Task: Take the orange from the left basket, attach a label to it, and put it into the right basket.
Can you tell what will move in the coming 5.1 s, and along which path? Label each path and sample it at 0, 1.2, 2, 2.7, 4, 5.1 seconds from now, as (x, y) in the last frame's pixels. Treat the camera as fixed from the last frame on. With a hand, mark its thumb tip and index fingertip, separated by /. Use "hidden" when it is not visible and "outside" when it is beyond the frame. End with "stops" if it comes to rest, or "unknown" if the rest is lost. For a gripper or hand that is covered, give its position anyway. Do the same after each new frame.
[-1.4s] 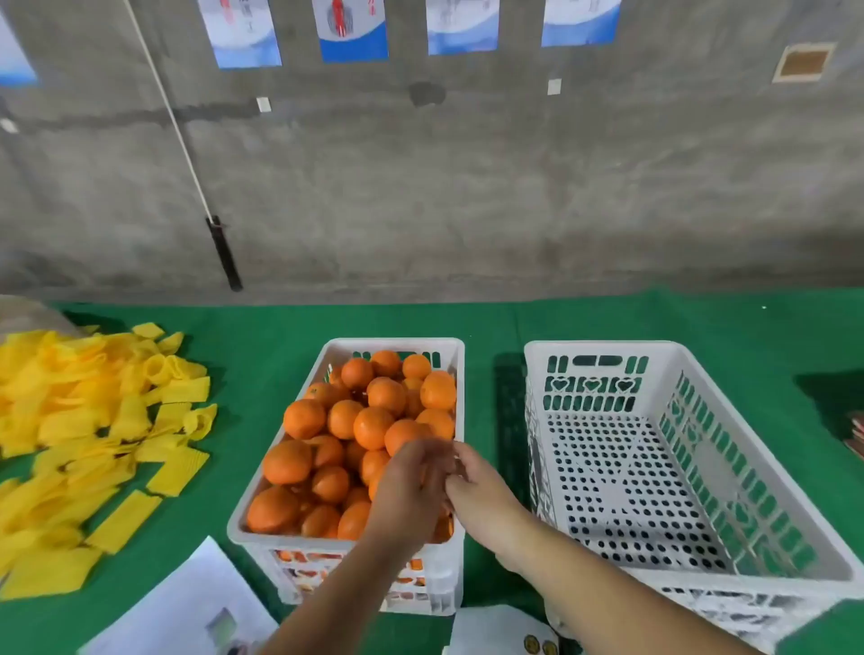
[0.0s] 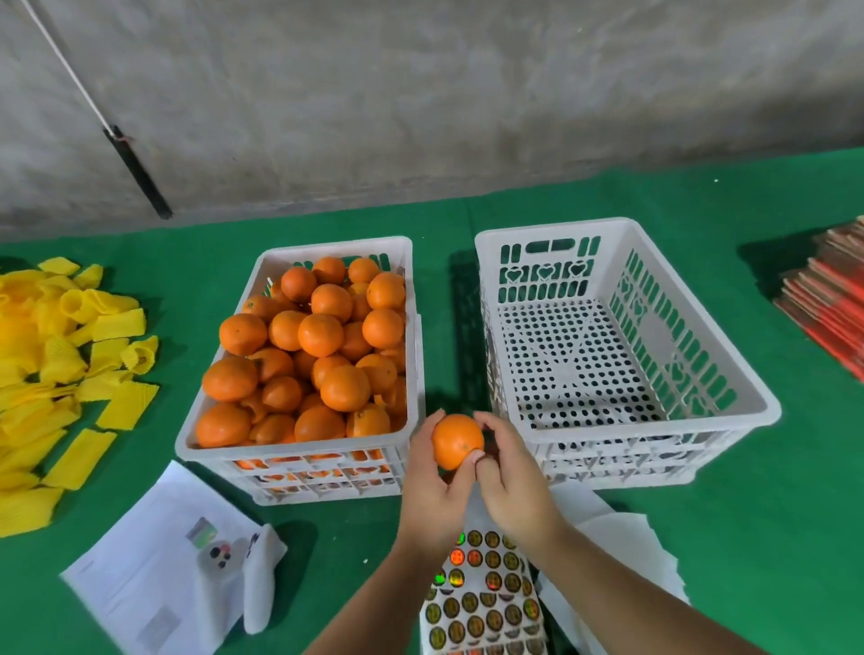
orange: (458, 440) (452, 511) (462, 463) (456, 426) (488, 395) (554, 325)
orange: (383, 328) (383, 328) (383, 328) (383, 328) (383, 328) (402, 335)
left hand: (475, 451)/(446, 413) (471, 510)/(445, 492) (486, 466)/(479, 443) (482, 439)/(453, 390) (479, 368)/(488, 370) (406, 353)/(403, 313)
right hand: (484, 453)/(474, 418) (482, 512)/(480, 519) (481, 446)/(474, 436) (474, 414)/(464, 406) (471, 436)/(479, 362) (483, 387)/(487, 344)

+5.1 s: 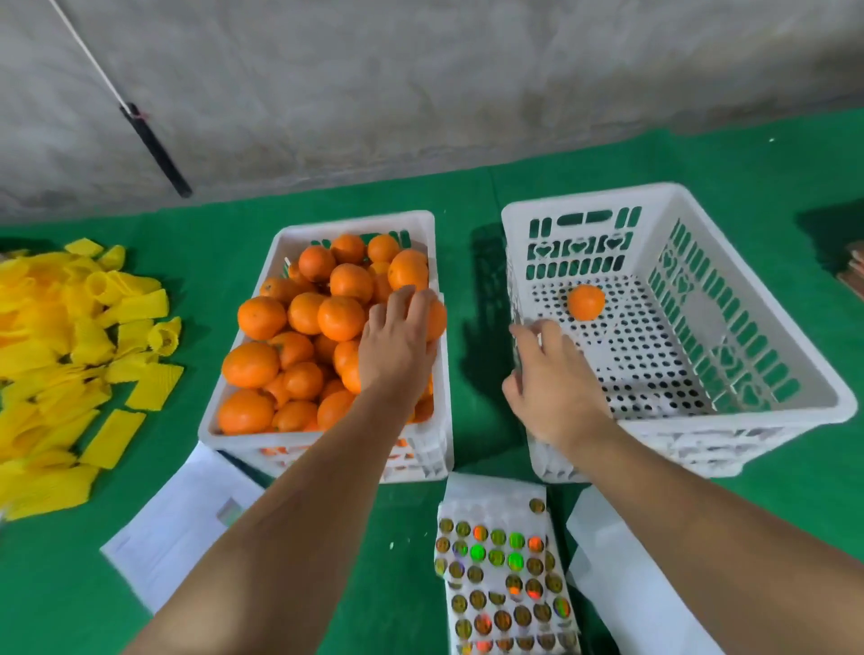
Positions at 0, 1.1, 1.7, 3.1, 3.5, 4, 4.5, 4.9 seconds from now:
orange: (427, 317) (508, 540) (504, 542) (501, 544) (513, 556) (508, 496) (514, 445) (511, 446)
left hand: (431, 336)/(427, 294) (529, 568)/(500, 504) (520, 573)/(500, 507) (519, 576)/(489, 506) (538, 590)/(514, 512) (541, 531)/(510, 457) (541, 479)/(503, 397) (534, 479)/(500, 396)
right hand: (514, 373)/(518, 326) (545, 521)/(532, 521) (557, 512)/(551, 501) (518, 518)/(521, 523) (510, 534)/(504, 535) (507, 540)/(493, 473) (530, 461)/(534, 419) (523, 439)/(521, 436)

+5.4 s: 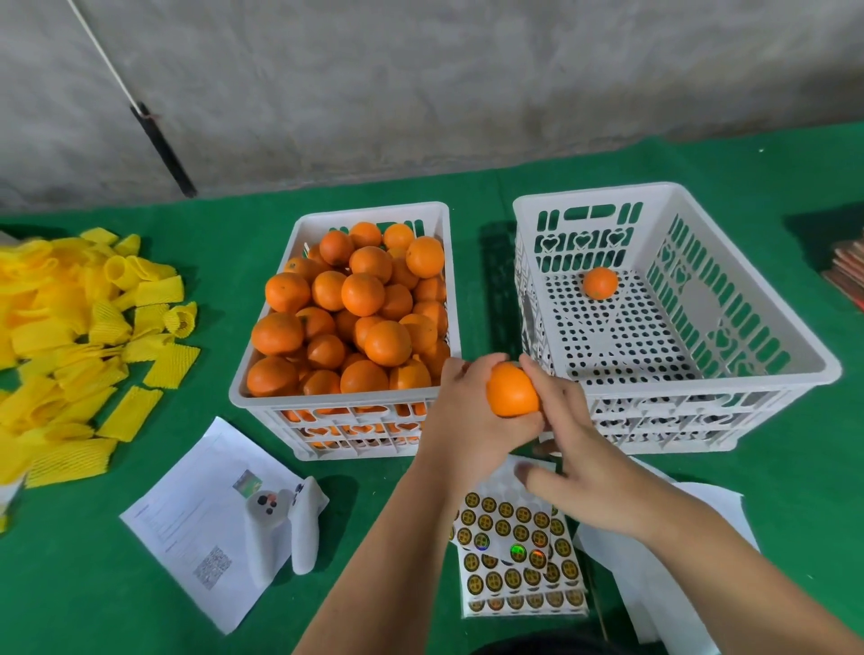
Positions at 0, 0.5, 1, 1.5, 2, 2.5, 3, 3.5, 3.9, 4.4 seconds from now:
orange: (513, 389) (536, 357) (603, 316) (564, 311) stops
orange: (387, 343) (387, 343) (405, 335) (478, 448) (464, 476) (467, 478) (468, 477) (468, 478) (484, 459) (485, 295)
white sheet of round shiny labels: (505, 516) (505, 516) (505, 516) (505, 516) (505, 516) (503, 498) (504, 502) (505, 504) (515, 488) (515, 488)
left hand: (544, 417)/(511, 355) (512, 352)/(501, 337) (427, 347)/(391, 305) (509, 465)/(479, 417) (477, 464)/(458, 464) (482, 467)/(461, 464) (485, 468)/(461, 465) (486, 469)/(461, 465) (508, 463)/(477, 435) (507, 281)/(472, 255)
right hand: (514, 462)/(526, 363) (512, 390)/(520, 324) (549, 338)/(559, 316) (544, 382)/(540, 358) (492, 528)/(500, 492) (493, 518)/(500, 496) (493, 523)/(501, 500) (507, 519)/(504, 507) (522, 438)/(524, 443) (532, 265)/(532, 275)

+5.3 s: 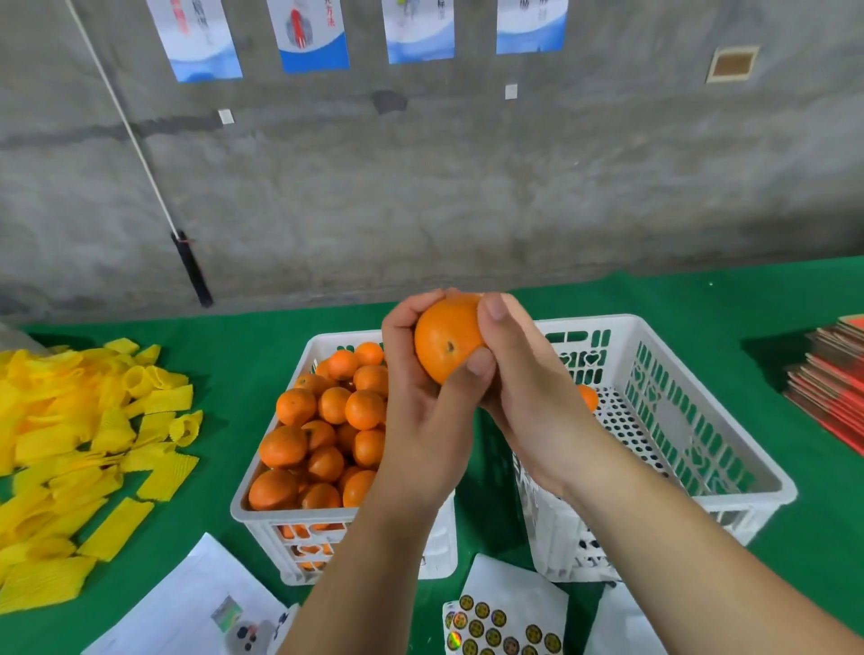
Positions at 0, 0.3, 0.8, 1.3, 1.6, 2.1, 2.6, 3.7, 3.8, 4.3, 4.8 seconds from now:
orange: (455, 338) (472, 375) (569, 433) (610, 414) stops
orange: (412, 448) (412, 448) (412, 448) (412, 448) (427, 431) (483, 627) (480, 614) (474, 620) (474, 620) (496, 596) (490, 553)
white sheet of round shiny labels: (506, 612) (506, 612) (506, 612) (506, 612) (506, 612) (506, 612) (515, 626) (511, 633) (512, 635) (517, 644) (517, 644)
left hand: (484, 351)/(444, 297) (502, 385)/(468, 337) (459, 465)/(454, 445) (410, 472)/(416, 416) (440, 454)/(410, 415) outside/(476, 599) (481, 608)/(468, 621) (469, 606)/(456, 623) (468, 604)/(457, 623) (511, 599)/(483, 588) (512, 577)/(477, 527)
right hand: (485, 296)/(443, 301) (511, 317)/(459, 347) (539, 438)/(569, 411) (513, 473)/(524, 429) (516, 478)/(519, 438) outside/(514, 615) outside/(512, 637) outside outside (516, 567)/(518, 574) (497, 537)/(509, 544)

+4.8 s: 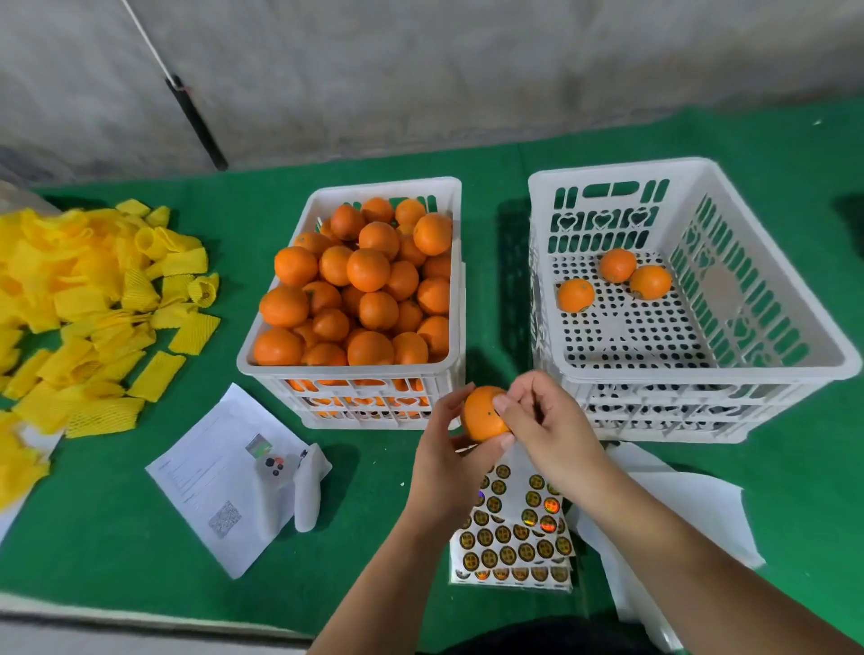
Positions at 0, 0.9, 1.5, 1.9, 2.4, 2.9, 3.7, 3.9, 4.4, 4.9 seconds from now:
orange: (487, 413) (481, 336) (573, 361) stops
orange: (370, 350) (370, 350) (399, 353) (423, 357) (460, 361) (469, 455) (474, 459) (477, 465) (468, 443) (467, 409)
white sheet of round shiny labels: (520, 486) (520, 486) (520, 486) (520, 486) (520, 486) (512, 477) (506, 399) (497, 413) (499, 392) (484, 371)
left hand: (509, 436)/(477, 388) (486, 363)/(473, 302) (422, 340)/(415, 319) (394, 356)/(389, 342) (477, 366)/(470, 335) (482, 449)/(464, 411) (493, 438)/(492, 400) (494, 450)/(496, 402) (481, 421)/(474, 380) (455, 377)/(452, 372)
right hand: (497, 399)/(508, 406) (480, 310)/(469, 306) (519, 355)/(540, 305) (520, 359)/(534, 314) (514, 388)/(524, 337) (531, 459)/(531, 435) (488, 405)/(492, 368) (481, 413)/(479, 377) (507, 381)/(502, 376) (487, 418)/(483, 404)

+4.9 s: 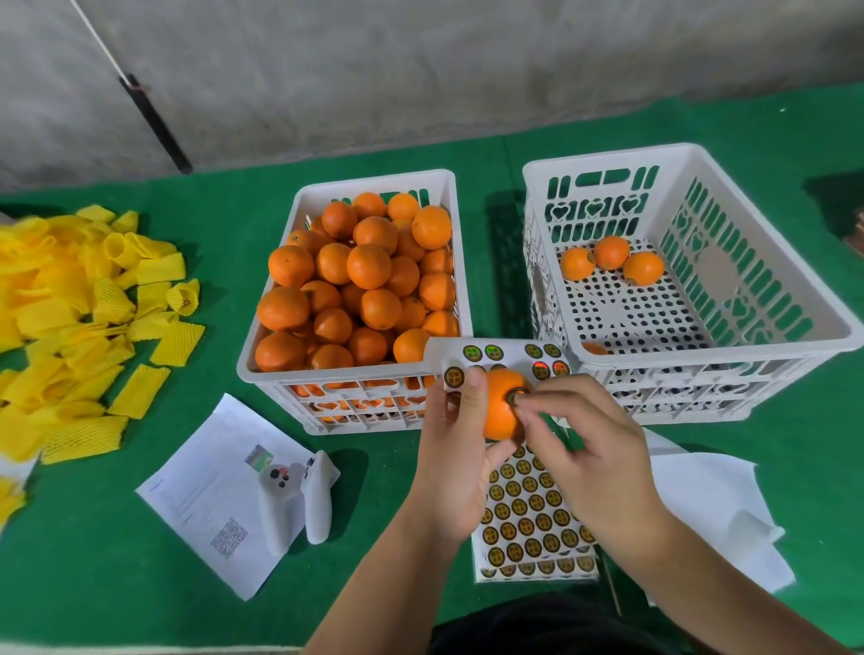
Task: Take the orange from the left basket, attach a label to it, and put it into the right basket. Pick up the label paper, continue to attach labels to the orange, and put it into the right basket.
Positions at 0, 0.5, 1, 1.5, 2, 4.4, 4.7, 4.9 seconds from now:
orange: (502, 402) (500, 390) (512, 397) (625, 353) (664, 281) stops
orange: (412, 346) (412, 346) (412, 346) (412, 346) (412, 346) hidden (450, 175) (454, 178)
white sheet of round shiny labels: (497, 363) (442, 366) (439, 372) (503, 361) (549, 344) (565, 62) (559, 36) (555, 14)
left hand: (487, 370)/(473, 366) (474, 354)/(486, 367) (473, 352)/(483, 364) (510, 371)/(504, 366) (498, 342)/(499, 319) unknown
right hand: (524, 410)/(517, 396) (494, 431)/(500, 345) (512, 431)/(494, 364) (590, 389)/(608, 322) (622, 285)/(582, 334) (673, 37)/(651, 33) (642, 59)/(636, 36) (599, 66)/outside

